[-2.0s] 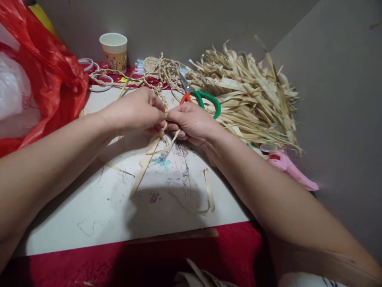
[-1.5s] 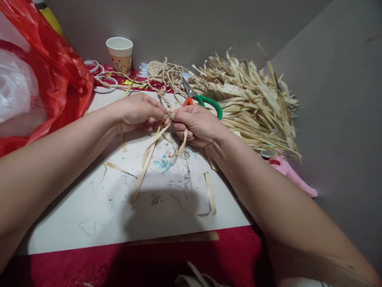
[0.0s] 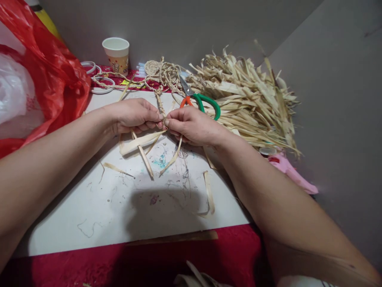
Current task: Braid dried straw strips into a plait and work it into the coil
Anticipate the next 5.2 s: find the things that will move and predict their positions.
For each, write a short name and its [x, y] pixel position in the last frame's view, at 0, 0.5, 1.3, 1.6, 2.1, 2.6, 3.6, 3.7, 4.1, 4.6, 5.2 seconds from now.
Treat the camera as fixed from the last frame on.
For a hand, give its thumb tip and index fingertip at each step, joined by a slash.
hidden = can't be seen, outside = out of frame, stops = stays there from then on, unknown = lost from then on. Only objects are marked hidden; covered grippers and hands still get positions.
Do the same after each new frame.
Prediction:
braided straw plait: [164, 118] [163, 121] [164, 121] [165, 120] [160, 115] [160, 111] [164, 116] [163, 118] [166, 115] stops
left hand: [166, 123]/[160, 126] [163, 126]/[158, 126] [165, 125]/[161, 125] [165, 122]/[160, 122] [164, 114]/[157, 114] [162, 113]/[155, 115] [162, 121]/[159, 124] [159, 122]/[155, 124] [165, 126]/[164, 131] [170, 154]/[169, 150] [167, 120]/[166, 124]
right hand: [161, 126]/[167, 132] [162, 130]/[167, 135] [161, 127]/[171, 132] [164, 128]/[169, 136] [160, 136]/[177, 148] [193, 121]/[193, 131] [163, 121]/[172, 127] [163, 124]/[171, 129] [164, 122]/[171, 127] [165, 126]/[175, 131] [163, 119]/[169, 124]

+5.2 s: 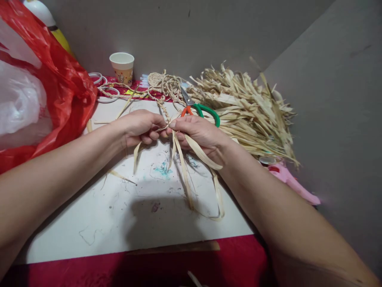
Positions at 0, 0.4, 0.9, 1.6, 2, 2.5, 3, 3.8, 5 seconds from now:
left hand: [170, 129]/[169, 133] [168, 133]/[162, 135] [171, 136]/[162, 138] [165, 136]/[161, 137] [166, 134]/[160, 134] [169, 134]/[158, 132] [170, 133]/[163, 131] [171, 134]/[164, 132] [173, 156]/[173, 155]
right hand: [166, 128]/[171, 132] [166, 136]/[166, 140] [167, 139]/[169, 144] [169, 136]/[174, 141] [169, 139]/[169, 146] [165, 145]/[164, 145] [204, 105]/[203, 118] [166, 129]/[172, 139] [166, 133]/[177, 141]

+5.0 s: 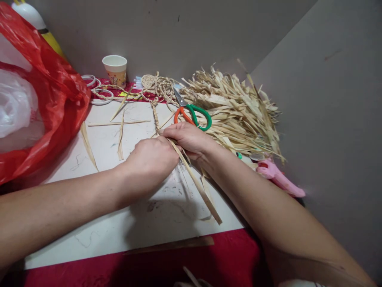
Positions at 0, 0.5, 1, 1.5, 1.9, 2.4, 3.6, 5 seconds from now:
braided straw plait: [158, 129] [170, 142] [160, 130] [160, 131] [159, 131] [160, 129] [161, 128] [159, 125]
left hand: [166, 156]/[167, 155] [167, 140]/[163, 148] [161, 138]/[158, 139] [162, 137]/[155, 139] [162, 140]/[156, 141] [163, 137]/[153, 137] [164, 136]/[161, 135] [162, 134]/[159, 134]
right hand: [159, 134]/[170, 141] [163, 136]/[169, 139] [161, 136]/[164, 139] [162, 140]/[167, 146] [164, 141]/[168, 146] [163, 142]/[167, 152] [192, 66]/[199, 76] [215, 166]/[213, 170]

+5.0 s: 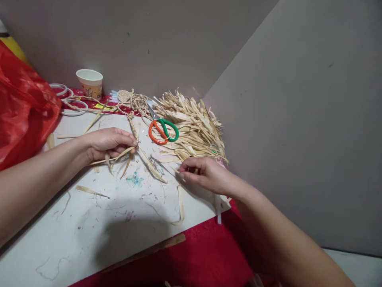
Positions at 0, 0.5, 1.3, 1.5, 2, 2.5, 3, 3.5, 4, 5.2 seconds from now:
dried straw strip: hidden [210, 115] [242, 86] [238, 105] [172, 140] [200, 114] [231, 71] hidden hidden hidden
thin dried straw strip: hidden hidden hidden hidden hidden hidden hidden hidden [216, 120] [238, 89]
right hand: [183, 172]/[182, 175] [208, 109]/[209, 111] [281, 43]/[281, 39] [242, 55]/[240, 48] [170, 139]/[174, 141] [192, 107]/[193, 107] [225, 78]/[227, 75] [202, 106]/[204, 108] [214, 104]/[217, 102] [244, 80]/[241, 77]

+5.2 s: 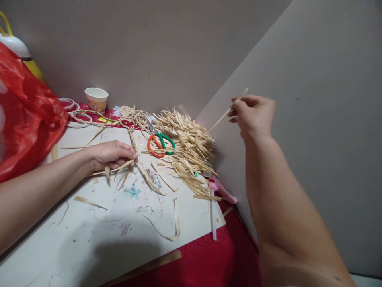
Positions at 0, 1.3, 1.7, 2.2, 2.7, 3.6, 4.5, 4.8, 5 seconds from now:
thin dried straw strip: [227, 112] [164, 178] [160, 191] [160, 192] [165, 197] [153, 181] [156, 189] [152, 189] [141, 193]
right hand: [232, 106]/[229, 103] [158, 161]/[160, 165] [143, 162]/[148, 166] [142, 165]/[149, 172] [146, 170]/[149, 175] [146, 157]/[149, 160] [137, 161]/[140, 170] [138, 159]/[141, 167] [138, 160]/[141, 166]

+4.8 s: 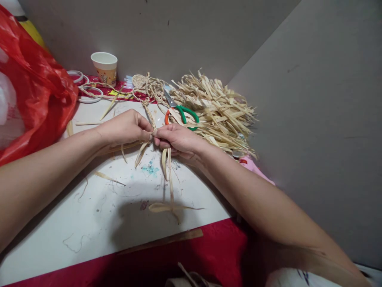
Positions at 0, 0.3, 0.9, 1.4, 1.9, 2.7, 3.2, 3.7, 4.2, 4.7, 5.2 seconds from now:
thin dried straw strip: [170, 167] [158, 171] [162, 174] hidden hidden hidden hidden hidden hidden hidden hidden
left hand: [152, 141]/[154, 142] [146, 137]/[150, 139] [152, 157]/[157, 156] [151, 119]/[150, 126] [153, 136]/[150, 141] [153, 135]/[149, 142] [154, 138]/[149, 143] [160, 133]/[151, 136] [156, 133]/[146, 131] [158, 128]/[152, 134] [158, 134]/[156, 140]
right hand: [153, 135]/[157, 143] [153, 136]/[157, 142] [153, 134]/[167, 141] [154, 133]/[159, 138] [153, 132]/[156, 140] [155, 137]/[160, 141] [158, 138]/[161, 141] [154, 141]/[157, 145] [150, 165]/[149, 139] [157, 124]/[157, 134] [153, 132]/[164, 138]

